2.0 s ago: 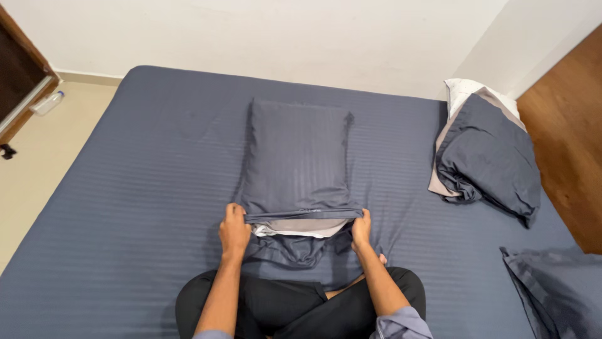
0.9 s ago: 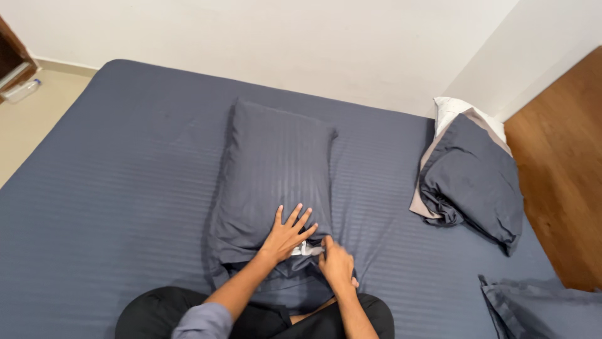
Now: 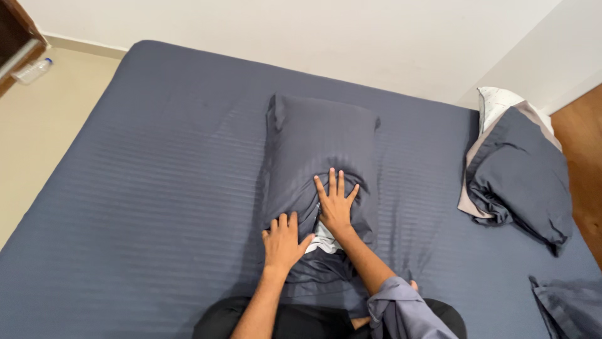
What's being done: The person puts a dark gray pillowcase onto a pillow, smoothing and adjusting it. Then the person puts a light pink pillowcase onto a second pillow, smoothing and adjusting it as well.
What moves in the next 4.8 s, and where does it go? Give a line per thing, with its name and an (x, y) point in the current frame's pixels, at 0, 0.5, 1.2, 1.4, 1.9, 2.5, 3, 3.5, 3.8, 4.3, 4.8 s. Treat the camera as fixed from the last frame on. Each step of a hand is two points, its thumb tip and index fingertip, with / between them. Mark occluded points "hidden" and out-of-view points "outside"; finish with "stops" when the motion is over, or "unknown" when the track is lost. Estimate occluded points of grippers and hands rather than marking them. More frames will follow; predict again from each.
pillow in dark gray pillowcase with logo: (319, 181) (321, 175) (320, 184) (326, 188) (328, 188) (334, 195) (322, 195) (332, 202) (328, 197) (325, 189) (324, 198)
left hand: (307, 235)/(293, 216) (303, 217)/(305, 215) (284, 233)/(287, 231) (266, 238)/(265, 231) (253, 252)/(255, 240) (280, 250)/(285, 248) (273, 265)/(272, 261) (288, 273)/(291, 271) (309, 226)/(304, 211) (312, 235)/(312, 236) (313, 242)/(314, 242)
right hand: (324, 205)/(315, 175) (326, 172)/(316, 148) (359, 253)/(359, 241) (354, 262)/(358, 240) (396, 251)/(394, 241) (374, 267)/(367, 263) (365, 273)/(363, 273) (351, 251)/(356, 235) (345, 235)/(347, 234) (345, 235)/(348, 238) (336, 237)/(342, 226)

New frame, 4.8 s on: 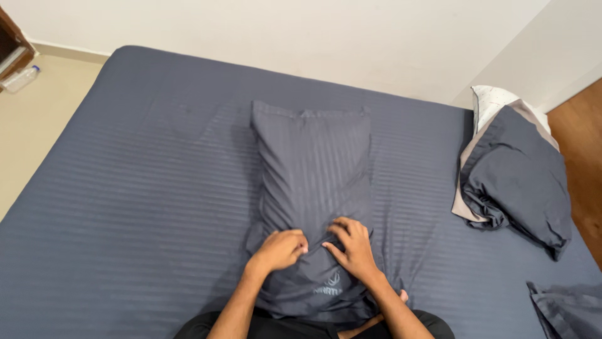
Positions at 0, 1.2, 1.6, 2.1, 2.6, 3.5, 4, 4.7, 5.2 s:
left hand: (303, 250)/(304, 249) (266, 222)/(268, 222) (304, 231)/(300, 227) (312, 244)/(308, 243) (306, 235)/(302, 233) (257, 219)/(255, 218) (251, 229)/(248, 231) (303, 238)/(299, 232) (304, 248)/(300, 247)
right hand: (325, 245)/(331, 234) (332, 235)/(334, 237) (331, 239)/(333, 243) (344, 243)/(347, 242) (343, 251)/(347, 254) (370, 219)/(371, 223) (371, 228)/(372, 234) (364, 232)/(367, 222) (336, 237)/(338, 239)

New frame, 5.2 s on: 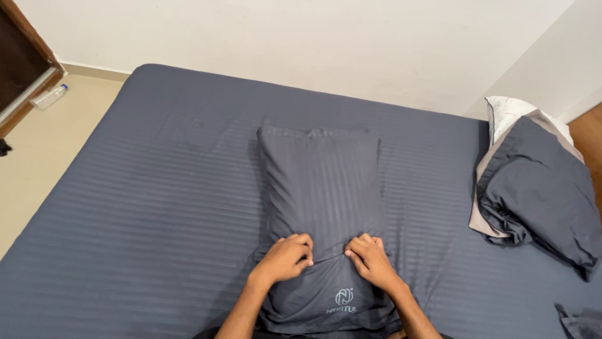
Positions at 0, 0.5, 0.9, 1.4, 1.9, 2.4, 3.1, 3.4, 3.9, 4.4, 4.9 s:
pillow in dark gray pillowcase with logo: (325, 226) (327, 229) (326, 230) (326, 217) (323, 225) (319, 233) (314, 230) (328, 233) (318, 222) (318, 173) (314, 195)
left hand: (312, 264)/(308, 263) (307, 248)/(304, 237) (302, 234)/(301, 232) (302, 238)/(298, 226) (291, 222)/(285, 221) (265, 221)/(263, 226) (322, 237)/(306, 211) (382, 244)/(328, 208) (326, 208)/(325, 184) (265, 225)/(256, 213) (301, 242)/(298, 233)
right hand: (344, 253)/(346, 255) (343, 277)/(349, 282) (328, 225)/(333, 208) (273, 190)/(274, 189) (284, 206)/(287, 204) (379, 217)/(379, 218) (374, 232)/(375, 233) (386, 236)/(359, 223) (383, 218)/(360, 213) (367, 230)/(374, 206) (345, 259)/(342, 258)

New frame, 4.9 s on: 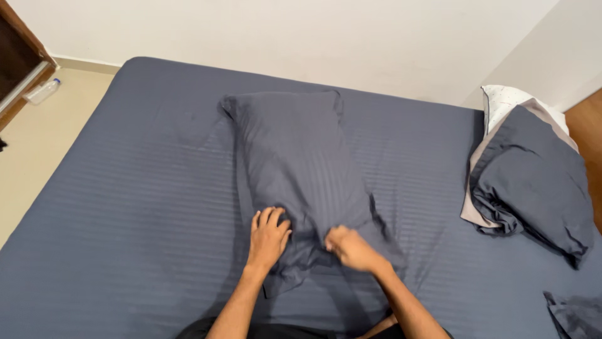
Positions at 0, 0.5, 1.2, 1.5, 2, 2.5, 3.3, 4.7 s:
pillow in dark gray pillowcase with logo: (303, 184) (303, 181) (298, 187) (296, 191) (296, 190) (297, 190) (297, 194) (298, 196)
left hand: (291, 230)/(287, 221) (289, 233)/(288, 230) (287, 241)/(285, 240) (291, 256)/(290, 258) (292, 249)/(287, 236) (303, 255)/(298, 254) (250, 244)/(251, 245) (340, 214)/(308, 184)
right hand: (335, 246)/(332, 246) (328, 262)/(326, 262) (335, 262)/(333, 263) (359, 216)/(366, 215) (334, 240)/(338, 219) (339, 228)/(340, 230) (371, 212)/(373, 213) (374, 221)/(369, 215)

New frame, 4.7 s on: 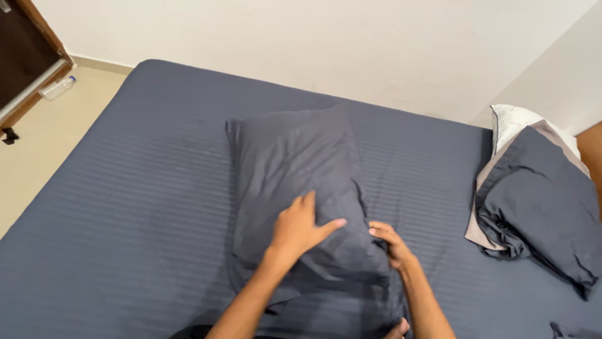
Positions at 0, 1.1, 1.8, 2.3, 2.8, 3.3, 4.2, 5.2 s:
pillow in dark gray pillowcase with logo: (299, 202) (289, 166) (279, 178) (285, 177) (291, 181) (288, 182) (287, 173) (288, 169)
left hand: (340, 222)/(310, 190) (233, 197)/(219, 183) (277, 250)/(275, 252) (277, 262)/(279, 237) (278, 252)/(281, 248) (293, 289)/(296, 247) (264, 247)/(266, 249) (199, 206)/(205, 203)
right hand: (375, 232)/(370, 226) (339, 223)/(351, 194) (327, 234)/(325, 228) (314, 249)/(318, 249) (316, 260)/(320, 252) (331, 301)/(331, 272) (362, 248)/(357, 237) (388, 201)/(382, 202)

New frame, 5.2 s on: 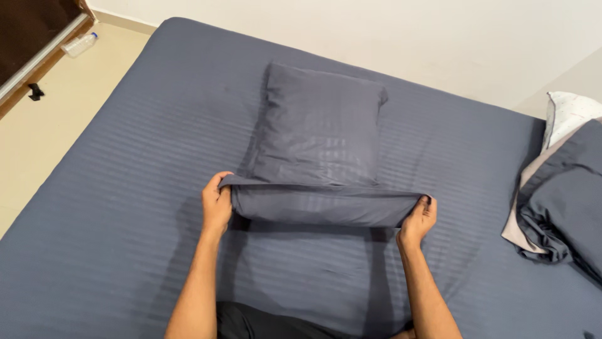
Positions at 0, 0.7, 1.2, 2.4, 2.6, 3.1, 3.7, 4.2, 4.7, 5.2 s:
pillow in dark gray pillowcase with logo: (322, 151) (320, 147) (320, 154) (315, 159) (318, 162) (321, 160) (323, 168) (332, 194) (321, 191) (318, 189)
left hand: (227, 180)/(233, 178) (239, 208)/(241, 204) (232, 194)/(234, 201) (241, 196)/(230, 183) (231, 190)/(227, 185) (317, 215)/(311, 182) (302, 216)/(260, 179) (312, 246)/(314, 199) (325, 233)/(314, 196) (324, 238)/(313, 202)
right hand: (424, 194)/(416, 196) (398, 191)/(390, 200) (404, 210)/(399, 211) (403, 205)/(404, 202) (405, 202)/(407, 200) (309, 227)/(315, 198) (360, 211)/(376, 207) (357, 239)/(364, 212) (309, 184)/(325, 154) (314, 165)/(330, 145)

